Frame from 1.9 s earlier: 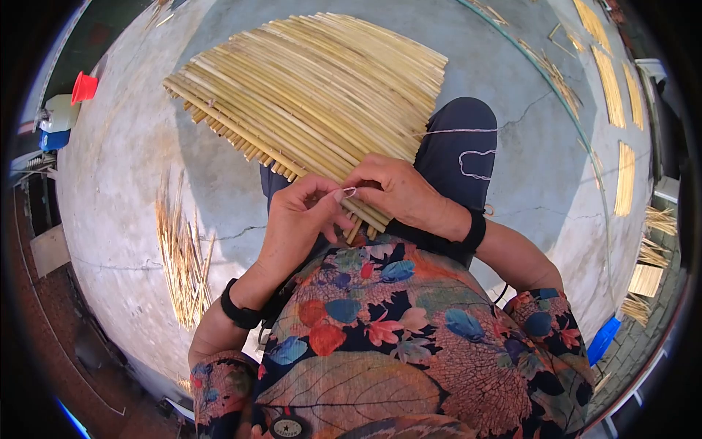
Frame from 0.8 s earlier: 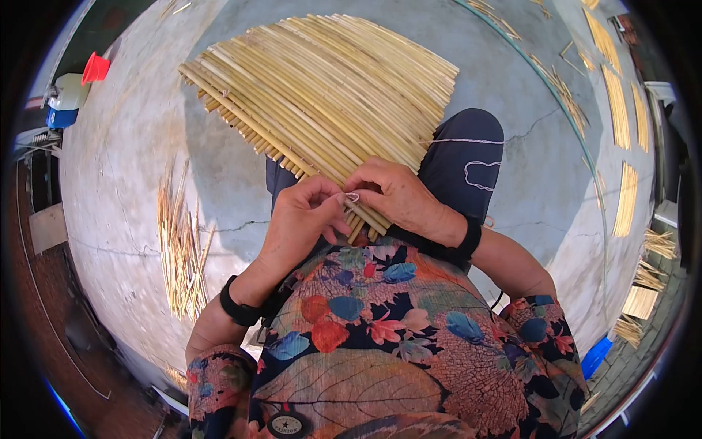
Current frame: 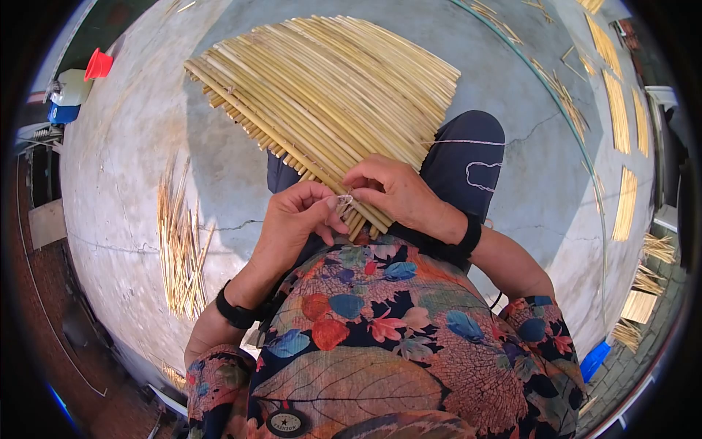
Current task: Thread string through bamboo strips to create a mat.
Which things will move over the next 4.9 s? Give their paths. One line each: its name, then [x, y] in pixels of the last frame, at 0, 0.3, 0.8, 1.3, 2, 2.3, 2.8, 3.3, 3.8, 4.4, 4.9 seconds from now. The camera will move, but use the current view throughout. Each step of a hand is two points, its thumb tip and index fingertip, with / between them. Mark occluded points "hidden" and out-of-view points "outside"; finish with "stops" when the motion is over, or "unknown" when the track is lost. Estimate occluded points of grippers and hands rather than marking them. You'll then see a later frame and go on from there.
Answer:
left hand: [333, 196]/[337, 196] [335, 193]/[337, 196] [339, 191]/[340, 194] [340, 191]/[339, 194] [336, 213]/[339, 198] [350, 212]/[352, 200] [344, 221]/[340, 191] [347, 232]/[350, 214] [363, 247]/[375, 231] [367, 258]/[375, 241] [365, 257]/[376, 242]
right hand: [357, 189]/[352, 181] [356, 192]/[352, 183] [356, 192]/[351, 185] [356, 198]/[353, 181] [362, 180]/[365, 175] [361, 180]/[365, 173] [363, 179]/[366, 173] [361, 178]/[366, 172] [363, 177]/[365, 173] [352, 198]/[355, 188] [360, 181]/[363, 176]

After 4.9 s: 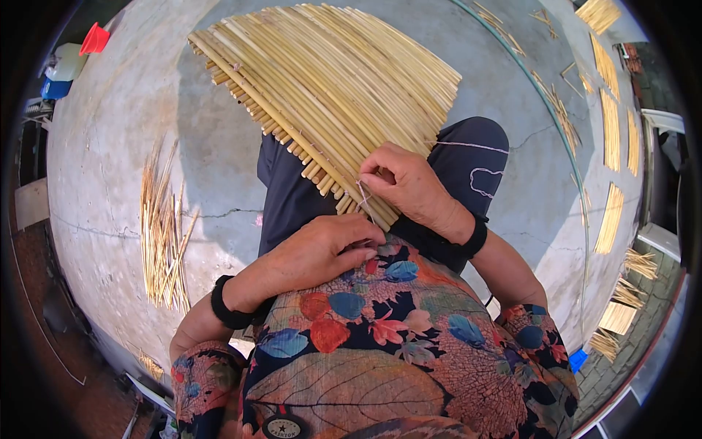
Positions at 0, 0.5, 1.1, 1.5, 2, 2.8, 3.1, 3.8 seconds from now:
bamboo strip mat: [339, 93] [339, 93] [336, 92] [335, 93] [341, 91] [368, 95] [374, 92] [401, 93]
thin pale pink string: [473, 145] [472, 145] [472, 145] [471, 145] [474, 144] [480, 143] [482, 143] [489, 144]
left hand: [369, 255]/[381, 240] [367, 248]/[380, 238] [365, 248]/[377, 243] [351, 246]/[368, 243] [331, 233]/[348, 232] [344, 214]/[346, 226] [348, 214]/[348, 224] [353, 201]/[357, 212]
right hand: [366, 175]/[369, 170] [368, 177]/[372, 172] [366, 174]/[370, 169] [368, 173]/[372, 167] [368, 169]/[369, 161] [360, 184]/[360, 174] [366, 190]/[363, 183] [366, 190]/[365, 178]

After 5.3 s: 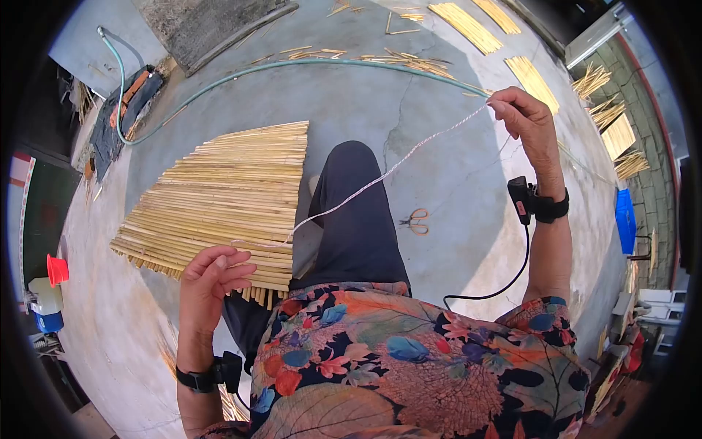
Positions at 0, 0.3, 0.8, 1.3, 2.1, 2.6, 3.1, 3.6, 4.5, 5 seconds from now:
bamboo strip mat: [230, 209] [230, 209] [230, 209] [230, 209] [230, 209] [230, 209] [230, 209] [191, 237] [149, 185] [164, 169]
thin pale pink string: [386, 176] [385, 140] [327, 118] [235, 120] [344, 135] [238, 157] [213, 164] [316, 114] [124, 130] [130, 84]
left hand: [214, 251]/[222, 243] [257, 181]/[266, 169] outside/[379, 1] [75, 224]/[83, 228] [126, 187]/[123, 156] [199, 183]/[206, 192] [191, 219]/[202, 220] [199, 299]/[209, 295] [172, 256]/[164, 237] [182, 253]/[170, 230]
right hand: [495, 101]/[490, 101] [491, 38]/[484, 32] outside [445, 70]/[445, 72] [412, 75]/[413, 72] [280, 136]/[278, 129] [247, 75]/[240, 82] outside [140, 135]/[140, 128] [157, 88]/[160, 98]

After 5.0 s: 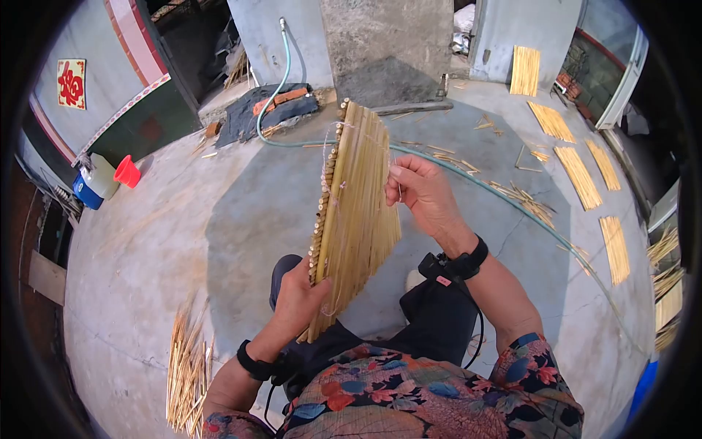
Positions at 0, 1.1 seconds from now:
bamboo strip mat: [353, 214] [399, 148]
thin pale pink string: [373, 139] [378, 218]
left hand: [326, 279]/[325, 256] [349, 206]/[352, 189]
right hand: [395, 163]/[391, 169] [383, 203]/[373, 204]

